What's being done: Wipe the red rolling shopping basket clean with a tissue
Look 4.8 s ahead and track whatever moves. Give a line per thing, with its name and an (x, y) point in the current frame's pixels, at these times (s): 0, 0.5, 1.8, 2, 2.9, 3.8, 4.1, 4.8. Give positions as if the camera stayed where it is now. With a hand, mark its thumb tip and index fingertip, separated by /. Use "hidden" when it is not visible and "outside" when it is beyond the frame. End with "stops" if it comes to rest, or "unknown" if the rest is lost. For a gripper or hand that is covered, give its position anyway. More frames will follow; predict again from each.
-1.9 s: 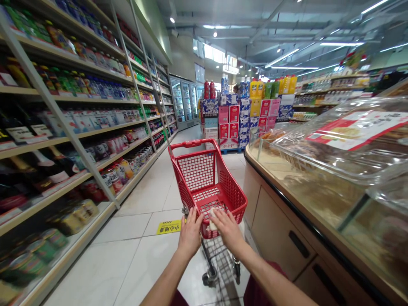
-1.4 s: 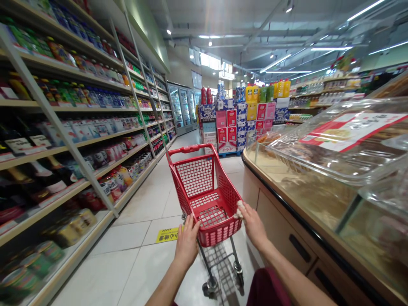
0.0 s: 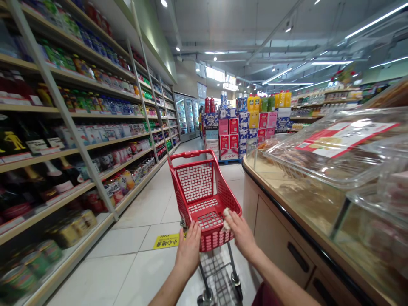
crumpled white tissue: (227, 218) (242, 213) (217, 221) (211, 240) (220, 232) (221, 241) (225, 230) (229, 236)
left hand: (193, 248)/(201, 226) (199, 250)/(205, 228) (201, 241)/(203, 235) (198, 237)/(203, 228) (215, 240)/(216, 233) (200, 239)/(204, 229) (202, 238)/(205, 232) (200, 238)/(204, 236)
right hand: (237, 226)/(225, 215) (244, 222)/(236, 212) (223, 233)/(215, 224) (212, 252)/(206, 250) (226, 242)/(218, 229) (223, 253)/(215, 251) (225, 245)/(217, 241) (233, 246)/(225, 243)

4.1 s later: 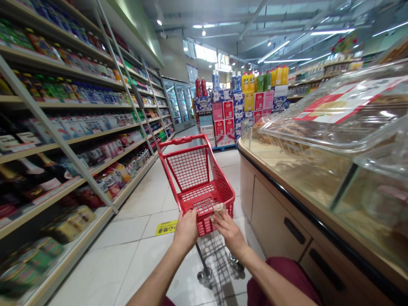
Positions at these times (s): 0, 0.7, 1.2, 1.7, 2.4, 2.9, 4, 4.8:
crumpled white tissue: (218, 211) (223, 217) (233, 196) (236, 201) (239, 195) (225, 196) (231, 194) (222, 199)
left hand: (194, 221)/(198, 215) (193, 222)/(197, 219) (195, 229)/(201, 213) (194, 230)/(200, 214) (194, 231)/(200, 215) (189, 233)/(193, 215) (195, 236)/(200, 217) (197, 237)/(200, 215)
right hand: (218, 226)/(210, 222) (227, 226)/(218, 224) (239, 215)/(229, 211) (239, 213)/(231, 213) (247, 213)/(239, 201) (229, 207)/(219, 200) (233, 209)/(226, 201) (223, 215)/(216, 205)

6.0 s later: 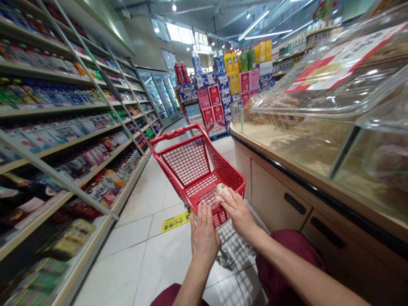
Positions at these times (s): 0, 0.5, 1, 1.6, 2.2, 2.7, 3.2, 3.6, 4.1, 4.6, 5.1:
red rolling shopping basket: (201, 176) (200, 174) (200, 175) (199, 174) (198, 173) (198, 171) (198, 170) (196, 169) (195, 173) (193, 179) (189, 185)
crumpled white tissue: (221, 191) (222, 186) (235, 178) (214, 194) (240, 179) (218, 193) (220, 187) (214, 192) (233, 178) (235, 178) (238, 170)
left hand: (209, 226)/(209, 206) (210, 230)/(209, 208) (211, 229)/(209, 207) (211, 228)/(209, 206) (211, 227)/(210, 205) (207, 225)/(207, 203) (204, 224)/(207, 202) (202, 208)/(203, 211) (224, 203)/(223, 195) (195, 199)/(197, 183) (199, 203)/(196, 185)
right hand: (230, 203)/(222, 195) (231, 200)/(221, 194) (236, 195)/(228, 187) (223, 207)/(214, 201) (245, 188)/(236, 182) (229, 199)/(220, 194) (230, 197)/(221, 192) (222, 201)/(212, 195) (244, 184)/(234, 177) (244, 187)/(233, 176) (241, 184)/(231, 172)

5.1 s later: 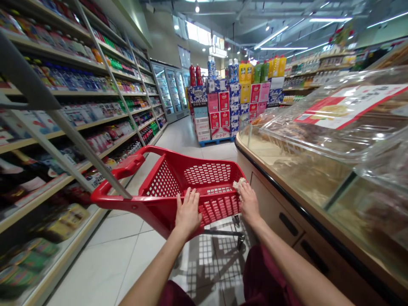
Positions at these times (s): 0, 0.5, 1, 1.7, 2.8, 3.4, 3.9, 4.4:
crumpled white tissue: (239, 184) (213, 191) (171, 195) (199, 190) (234, 183) (241, 197) (223, 192) (208, 224)
left hand: (200, 211)/(199, 193) (183, 210)/(182, 195) (127, 210)/(128, 193) (165, 210)/(167, 190) (183, 211)/(182, 191) (184, 212)/(182, 192) (182, 214)/(182, 193) (167, 213)/(170, 193)
right hand: (241, 198)/(233, 185) (220, 197)/(212, 186) (177, 204)/(168, 193) (209, 199)/(199, 191) (245, 196)/(238, 185) (251, 208)/(241, 197) (233, 206)/(224, 198) (214, 217)/(204, 214)

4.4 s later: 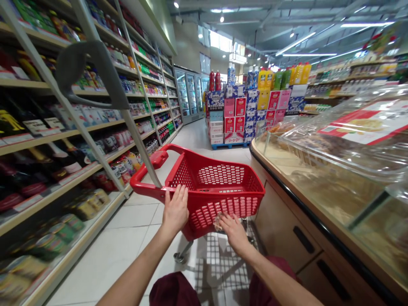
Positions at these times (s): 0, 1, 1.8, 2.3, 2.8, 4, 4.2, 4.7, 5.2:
crumpled white tissue: (219, 223) (169, 192) (217, 206) (229, 203) (252, 194) (249, 190) (256, 191) (228, 195) (240, 193)
left hand: (184, 205)/(188, 188) (154, 202)/(154, 182) (183, 203)/(185, 186) (190, 203)/(192, 186) (189, 204)/(191, 188) (188, 206)/(189, 188) (190, 207)/(190, 189) (191, 209)/(192, 190) (194, 210)/(196, 191)
right hand: (226, 217)/(216, 213) (174, 206)/(168, 201) (222, 210)/(214, 206) (237, 210)/(228, 205) (260, 209)/(249, 199) (259, 196)/(250, 189) (262, 198)/(253, 190) (244, 203)/(234, 193) (250, 202)/(240, 192)

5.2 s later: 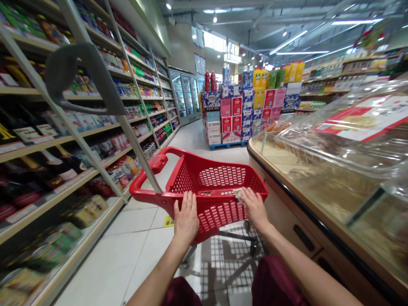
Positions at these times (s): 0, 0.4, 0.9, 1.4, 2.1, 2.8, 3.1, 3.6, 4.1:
crumpled white tissue: (239, 195) (229, 195) (245, 192) (220, 193) (195, 194) (243, 189) (267, 189) (239, 193) (231, 195)
left hand: (194, 215)/(195, 195) (196, 216)/(197, 196) (199, 218)/(200, 197) (162, 202)/(158, 187) (185, 205)/(187, 189) (194, 209)/(195, 192) (200, 212)/(201, 194) stops
right hand: (250, 203)/(240, 194) (241, 201)/(231, 193) (247, 201)/(239, 190) (229, 199)/(221, 190) (207, 198)/(198, 190) (252, 198)/(243, 188) (268, 200)/(262, 191) (254, 203)/(243, 193) (245, 204)/(233, 193)

